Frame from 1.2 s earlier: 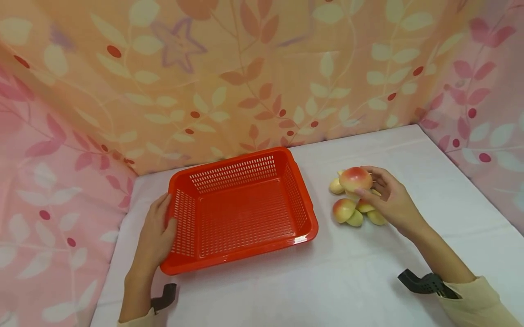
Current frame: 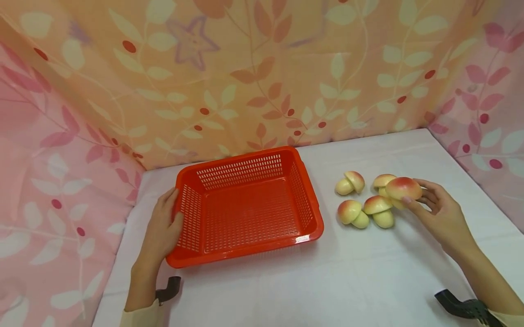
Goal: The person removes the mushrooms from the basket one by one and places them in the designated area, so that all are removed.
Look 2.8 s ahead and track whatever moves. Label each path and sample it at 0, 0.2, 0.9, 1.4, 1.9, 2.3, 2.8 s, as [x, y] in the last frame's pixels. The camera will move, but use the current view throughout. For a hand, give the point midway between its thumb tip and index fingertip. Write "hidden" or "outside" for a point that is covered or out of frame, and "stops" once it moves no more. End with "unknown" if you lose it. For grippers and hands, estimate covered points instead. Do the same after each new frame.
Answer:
toy mushroom with red and yellow cap: [403, 192] [406, 195] [410, 206] [410, 208] [408, 209] stops
right hand: [408, 193] [413, 197] [415, 203] [414, 204] [412, 205] [412, 207] [416, 208]

